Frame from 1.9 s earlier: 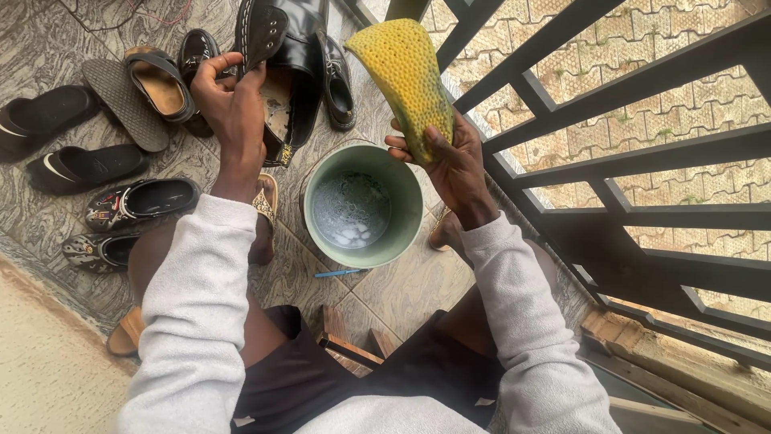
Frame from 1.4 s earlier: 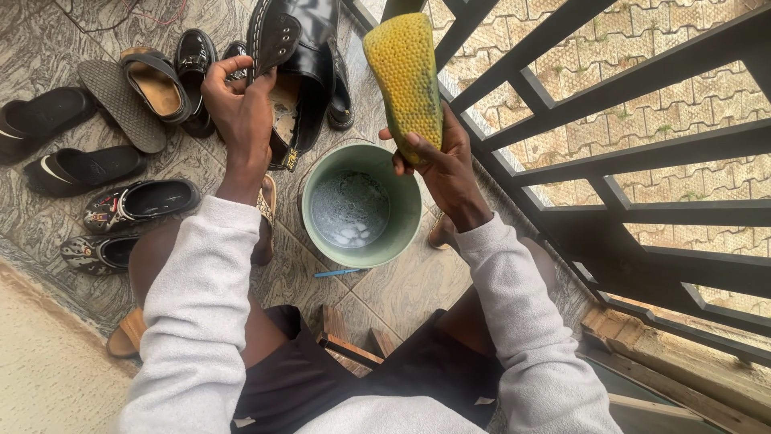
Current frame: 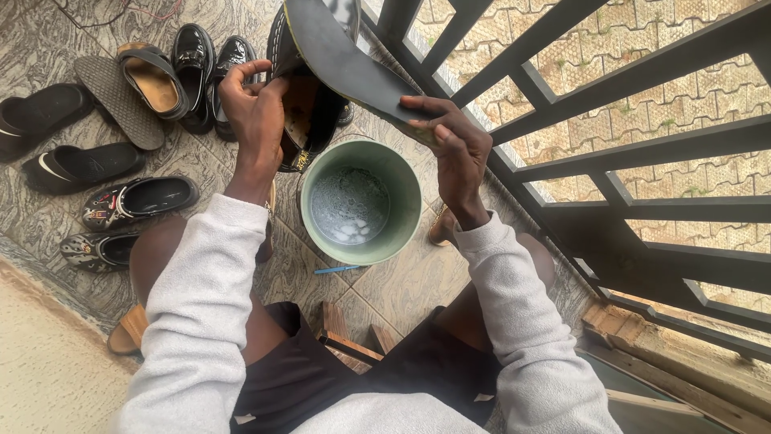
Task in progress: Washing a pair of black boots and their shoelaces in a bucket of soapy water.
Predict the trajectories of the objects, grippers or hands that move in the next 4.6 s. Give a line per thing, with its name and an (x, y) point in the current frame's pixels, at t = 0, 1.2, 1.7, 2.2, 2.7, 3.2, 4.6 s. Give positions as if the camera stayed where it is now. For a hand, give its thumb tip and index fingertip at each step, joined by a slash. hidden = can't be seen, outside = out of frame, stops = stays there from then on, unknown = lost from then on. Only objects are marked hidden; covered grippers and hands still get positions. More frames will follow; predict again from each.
black leather boot without laces, yellow heel tab: (313, 90) (309, 92) (309, 89) (305, 99) (331, 84) (355, 84) (369, 87)
yellow and black insole: (355, 70) (362, 73) (361, 74) (353, 74) (382, 90) (426, 105) (401, 186)
left hand: (283, 83)/(270, 64) (286, 81)/(271, 65) (285, 80)/(269, 63) (285, 77)/(274, 63) (315, 86)/(303, 69) (323, 95)/(315, 77) (325, 118)/(316, 79)
right hand: (439, 129)/(415, 125) (421, 144)/(444, 136) (429, 142)/(437, 130) (400, 134)/(405, 106) (382, 133)/(379, 116) (429, 115)/(428, 105) (401, 170)/(401, 166)

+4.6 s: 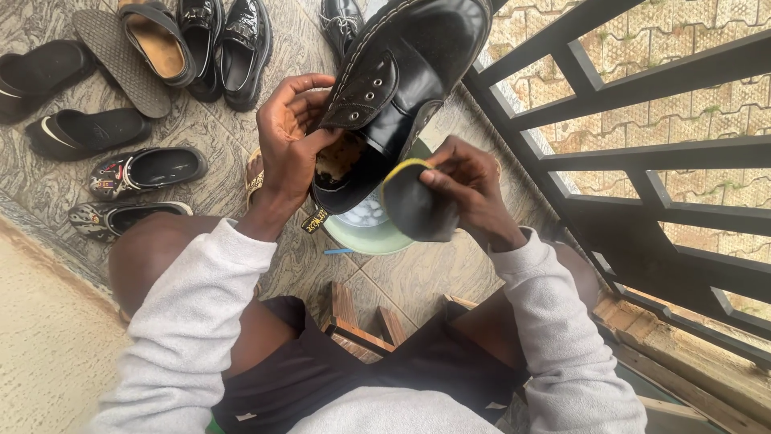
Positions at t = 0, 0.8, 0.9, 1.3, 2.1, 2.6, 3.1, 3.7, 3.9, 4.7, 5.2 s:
black leather boot without laces, yellow heel tab: (392, 90) (376, 83) (376, 85) (374, 87) stops
yellow and black insole: (419, 200) (478, 183) (479, 184) (480, 182) (471, 179) (467, 177) (451, 165) (455, 161) (460, 159) (474, 143) (462, 149)
left hand: (340, 125)/(332, 79) (331, 108)/(321, 72) (328, 106)/(319, 71) (330, 106)/(319, 73) (330, 103)/(321, 72) (325, 98)/(315, 70) (326, 99)/(316, 70) stops
right hand: (420, 183)/(420, 178) (482, 132)/(447, 139) (479, 135)/(444, 145) (482, 135)/(443, 150) (485, 128)/(459, 130) (520, 158)/(453, 117) (484, 140)/(449, 108) (461, 142)/(455, 132) (476, 145)/(457, 131) (477, 155)/(466, 104) (480, 131)/(506, 79)

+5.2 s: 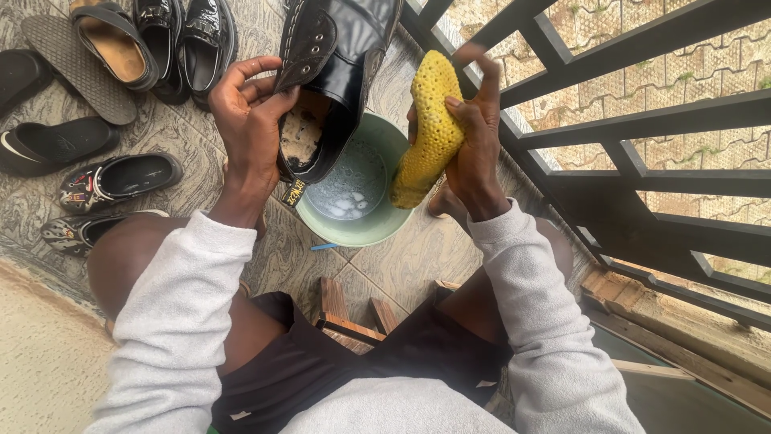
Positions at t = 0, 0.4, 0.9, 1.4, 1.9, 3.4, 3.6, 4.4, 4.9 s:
black leather boot without laces, yellow heel tab: (334, 72) (335, 72) (333, 72) (333, 73) (334, 74) (351, 77) stops
yellow and black insole: (431, 128) (436, 127) (435, 137) (434, 140) (421, 132) (422, 129) (421, 124) (424, 123) (441, 101)
left hand: (293, 87)/(283, 63) (293, 88)/(283, 63) (291, 87)/(282, 63) (292, 88)/(282, 63) (292, 87)/(284, 65) (313, 98)/(300, 73) (310, 99)/(299, 73) stops
right hand: (447, 108)/(469, 53) (406, 138)/(429, 70) (422, 119)/(424, 103) (425, 117)/(428, 110) (451, 91)/(437, 65) (473, 65)/(462, 17) (468, 64)/(458, 12) (480, 61)/(462, 5) (508, 53)/(492, 17)

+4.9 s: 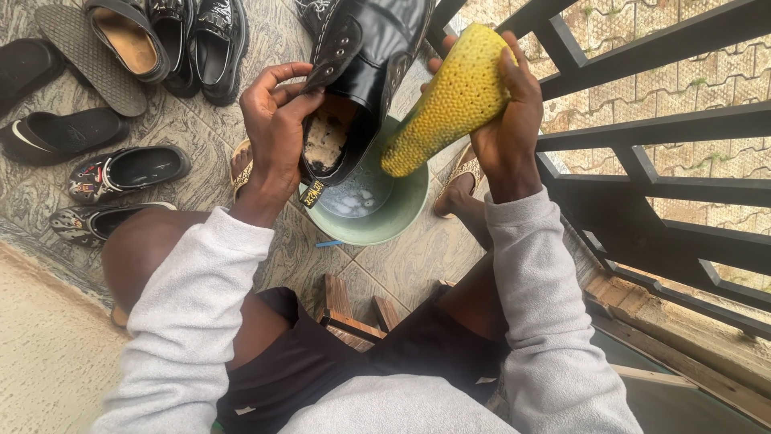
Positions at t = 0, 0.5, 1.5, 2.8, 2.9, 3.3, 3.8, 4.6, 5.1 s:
black leather boot without laces, yellow heel tab: (359, 72) (362, 71) (345, 59) (329, 47) (336, 45) (312, 47) (307, 49) (324, 67) (324, 72)
yellow and black insole: (452, 100) (459, 76) (368, 109) (361, 161) (357, 167) (343, 162) (334, 131) (330, 125) (322, 123)
left hand: (317, 92)/(312, 68) (311, 92)/(319, 69) (314, 92)/(302, 61) (322, 66)/(284, 50) (328, 69)/(294, 55) (309, 72)/(272, 62) (307, 66)/(265, 52) (315, 71)/(284, 67) (301, 65)/(286, 78)
right hand: (521, 52)/(506, 17) (462, 78)/(477, 35) (350, 160)/(362, 75) (358, 136)/(352, 100) (348, 135)/(350, 92) (331, 200)/(353, 136) (343, 173)/(332, 137) (337, 196)/(339, 128) (345, 151)/(327, 113)

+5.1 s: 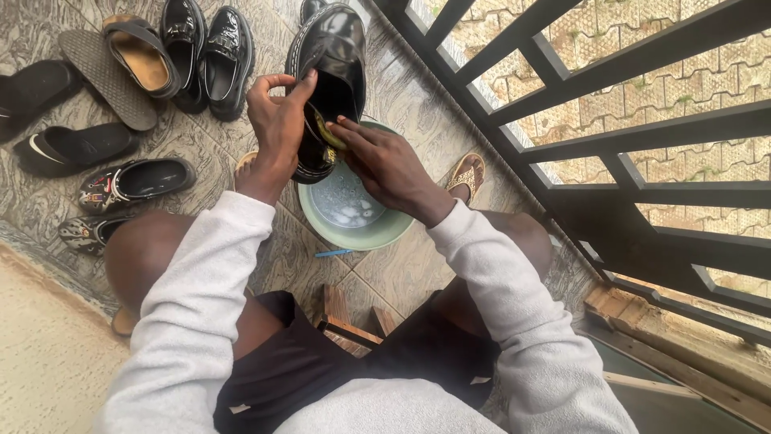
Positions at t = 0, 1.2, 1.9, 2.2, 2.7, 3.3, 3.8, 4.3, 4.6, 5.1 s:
black leather boot without laces, yellow heel tab: (330, 82) (347, 73) (372, 93) (381, 94) (349, 88) (255, 113) (251, 93) (260, 106) stops
black leather boot with laces: (313, 10) (313, 10) (313, 10) (313, 10) (313, 10) (313, 10) (313, 10) (292, 41) (296, 38) (345, 87)
left hand: (309, 75)/(294, 88) (332, 90)/(312, 81) (343, 107)/(325, 92) (344, 108)/(332, 94) (330, 92)/(313, 93) (353, 100)/(322, 70) (345, 120)/(341, 98) (299, 143)/(282, 114) (298, 139)/(281, 121) (417, 230)/(400, 210)
right hand: (348, 153)/(332, 117) (361, 166)/(345, 125) (343, 182)/(329, 154) (352, 187)/(331, 184) (336, 203)/(330, 166) (311, 161)/(308, 143) (274, 111)/(275, 107) (335, 112)/(327, 103) (339, 78)/(335, 74) (375, 48)/(364, 52)

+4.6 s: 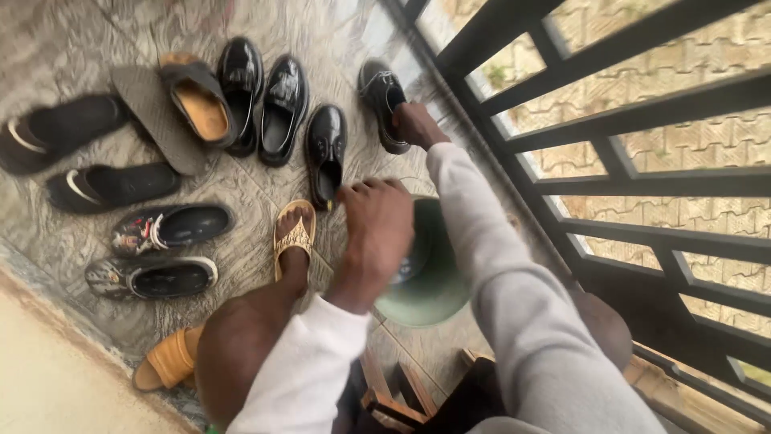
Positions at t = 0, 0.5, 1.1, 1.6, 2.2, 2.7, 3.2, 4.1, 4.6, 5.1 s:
black leather boot with laces: (383, 104) (454, 175) (475, 198) (481, 209) (492, 229) (489, 230) (498, 318) (501, 187) (447, 235) (437, 245)
left hand: (398, 223)/(379, 199) (542, 352)/(526, 329) outside outside outside outside (491, 303)/(531, 273) (522, 164)/(526, 124) (455, 179)/(442, 172) (451, 184)/(438, 173)
right hand: (402, 133)/(398, 129) (470, 130)/(459, 133) (479, 162)/(478, 157) (488, 170)/(489, 167) (480, 203)/(480, 199) (484, 222)/(485, 220) (487, 298)/(503, 278) outside outside outside

